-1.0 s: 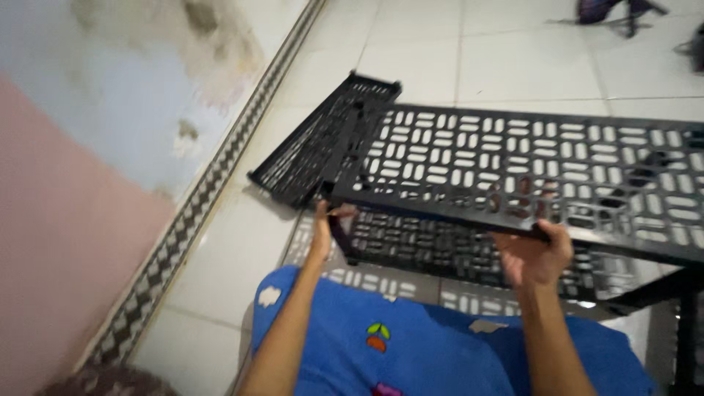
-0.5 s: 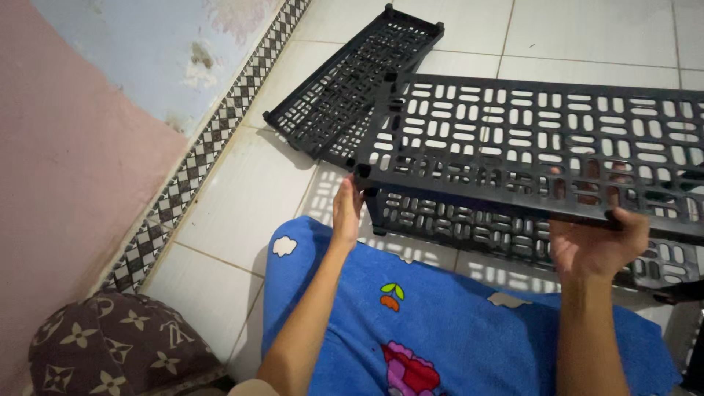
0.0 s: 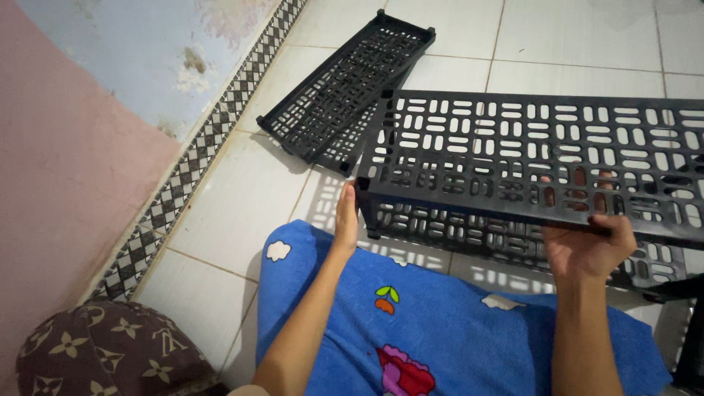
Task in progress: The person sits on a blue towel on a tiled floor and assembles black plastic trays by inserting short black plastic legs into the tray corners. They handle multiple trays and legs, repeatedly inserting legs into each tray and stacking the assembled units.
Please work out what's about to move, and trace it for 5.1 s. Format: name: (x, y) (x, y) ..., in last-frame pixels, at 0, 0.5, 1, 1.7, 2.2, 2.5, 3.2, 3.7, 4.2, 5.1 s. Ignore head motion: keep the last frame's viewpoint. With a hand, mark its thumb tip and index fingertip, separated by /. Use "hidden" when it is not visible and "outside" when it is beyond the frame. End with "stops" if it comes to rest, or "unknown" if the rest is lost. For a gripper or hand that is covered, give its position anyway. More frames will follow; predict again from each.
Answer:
black plastic two-tier tray rack: (539, 174) (526, 174) (516, 177) (499, 169) (489, 163) (482, 161) (471, 159) (520, 146) (496, 126) (470, 116)
left hand: (349, 190)/(353, 181) (348, 193)/(354, 183) (311, 162)/(310, 158) (315, 148)/(327, 134) (306, 147)/(321, 135) (304, 148)/(320, 136) (296, 146)/(308, 135) (368, 99)/(344, 102) (523, 194)/(505, 186) (408, 123)/(393, 107)
right hand: (593, 215)/(602, 175) (582, 211)/(580, 177) outside/(703, 273) outside (684, 266)/outside (680, 252)/outside outside/(683, 225) outside/(669, 249) outside (552, 213)/(532, 209)

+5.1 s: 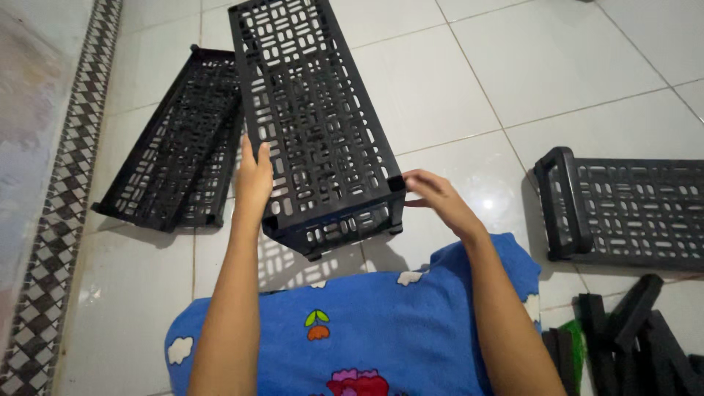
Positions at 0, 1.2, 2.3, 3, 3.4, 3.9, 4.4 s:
black plastic two-tier tray rack: (313, 121) (358, 188) (348, 205) (360, 199) (366, 197) (349, 200) (361, 212)
left hand: (265, 147)/(247, 136) (260, 142)/(261, 126) (299, 163)/(289, 139) (203, 215)/(181, 212) (202, 221)/(181, 220) (222, 214)/(183, 191) (217, 148)/(215, 159)
right hand: (411, 181)/(398, 182) (529, 138)/(546, 129) (511, 151)/(527, 167) (519, 155)/(530, 167) (528, 156)/(539, 170) (484, 109)/(490, 90) (467, 74)/(481, 102)

